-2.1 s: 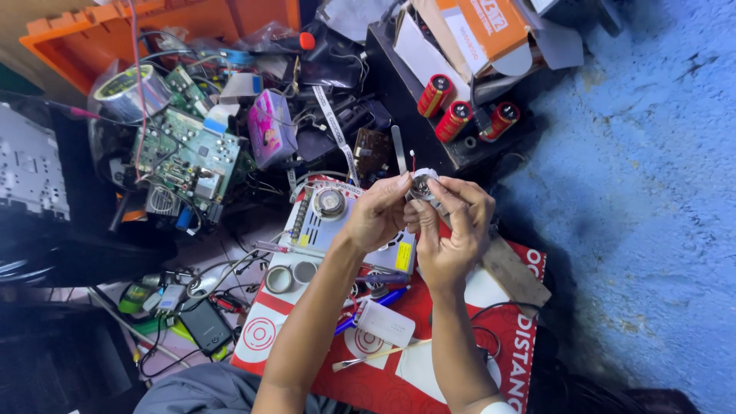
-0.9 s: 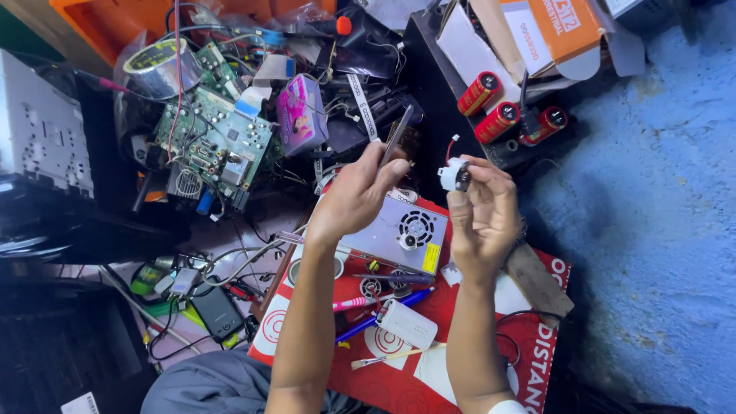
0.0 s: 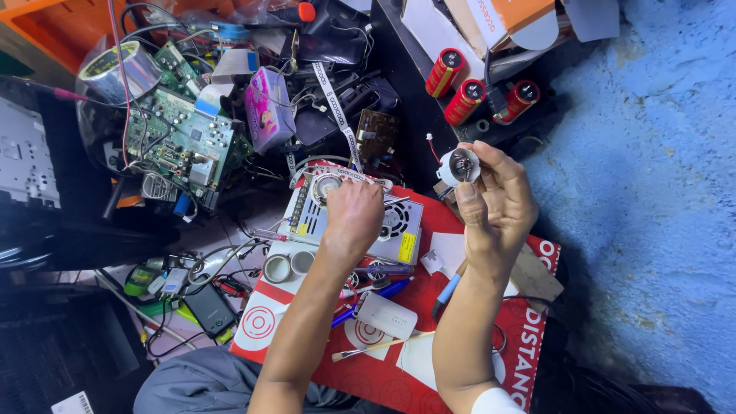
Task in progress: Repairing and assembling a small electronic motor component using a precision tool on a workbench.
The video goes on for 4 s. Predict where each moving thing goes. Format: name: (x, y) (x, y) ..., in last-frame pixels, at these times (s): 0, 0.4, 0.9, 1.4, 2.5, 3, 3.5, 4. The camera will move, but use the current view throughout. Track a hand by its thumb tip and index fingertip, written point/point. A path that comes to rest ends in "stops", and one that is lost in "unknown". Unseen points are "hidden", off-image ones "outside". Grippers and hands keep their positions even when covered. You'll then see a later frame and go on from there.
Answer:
small round white motor with red wire: (459, 167) (441, 164) (426, 146) (406, 145) (405, 147) (397, 143) (394, 144) (400, 148)
metal tweezers: (393, 202) (379, 208) (358, 217) stops
white printed ribbon cable with small end piece: (344, 124) (344, 124) (344, 124) (345, 122) (344, 113) stops
left hand: (367, 201)/(370, 205) (367, 202)/(370, 208) (343, 161)/(351, 152) (379, 170)/(373, 161) (363, 140)/(359, 129) (363, 138)/(353, 122) (376, 151)/(372, 136) (368, 145)/(364, 122)
right hand: (463, 186)/(480, 149) (442, 179)/(455, 148) (433, 154)/(435, 130) (413, 147)/(414, 129) (410, 150)/(410, 127) (410, 143)/(400, 118) (407, 143)/(396, 123) (416, 145)/(400, 128)

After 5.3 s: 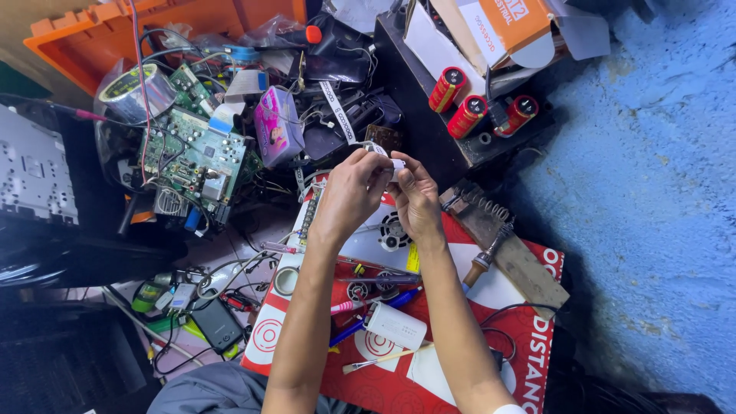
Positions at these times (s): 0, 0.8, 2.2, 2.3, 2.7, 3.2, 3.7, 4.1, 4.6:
left hand: (386, 178)/(392, 166) (390, 174)/(390, 164) (389, 170)/(387, 160) (390, 173)/(388, 164) (390, 176)/(393, 170) (388, 168)/(389, 163) (387, 168)/(388, 161) stops

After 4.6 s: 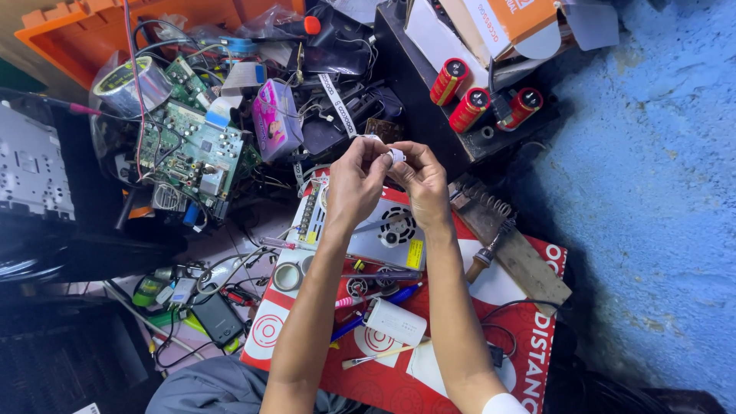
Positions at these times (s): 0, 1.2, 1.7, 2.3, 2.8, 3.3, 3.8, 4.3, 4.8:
left hand: (386, 157)/(388, 152) (381, 157)/(372, 142) (381, 154)/(385, 150) (387, 163)/(392, 154) (384, 165)/(392, 157) (383, 166)/(392, 159) (379, 161)/(384, 153) (374, 161)/(379, 152) (364, 162)/(369, 157)
right hand: (395, 160)/(395, 146) (411, 158)/(411, 140) (416, 157)/(408, 140) (410, 160)/(401, 143) (409, 158)/(401, 144) (403, 169)/(398, 144) (406, 166)/(401, 143) (411, 156)/(401, 138) (401, 147)/(390, 128)

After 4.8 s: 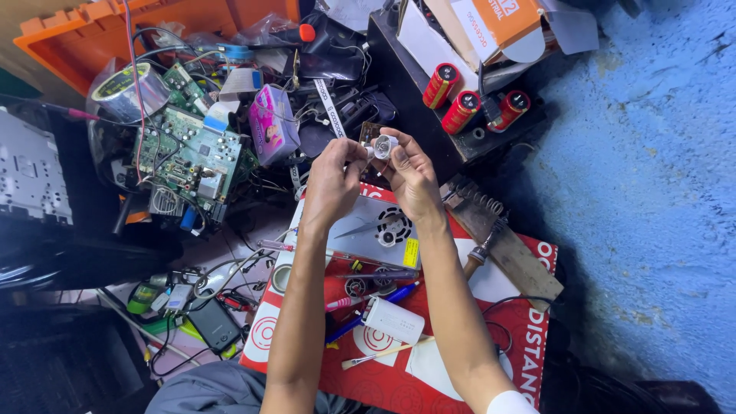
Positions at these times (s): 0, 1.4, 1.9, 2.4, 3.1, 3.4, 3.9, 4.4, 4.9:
small round white motor with red wire: (384, 147) (390, 158) (386, 155) (384, 159) (379, 162) (379, 163) (380, 160) stops
left hand: (361, 162)/(366, 157) (372, 153)/(371, 148) (374, 155)/(374, 148) (370, 157)/(373, 151) stops
right hand: (396, 146)/(385, 129) (399, 162)/(394, 140) (390, 163)/(393, 139) (385, 168)/(390, 142) (382, 167)/(382, 147) (382, 165)/(381, 147) (382, 165)/(383, 146) stops

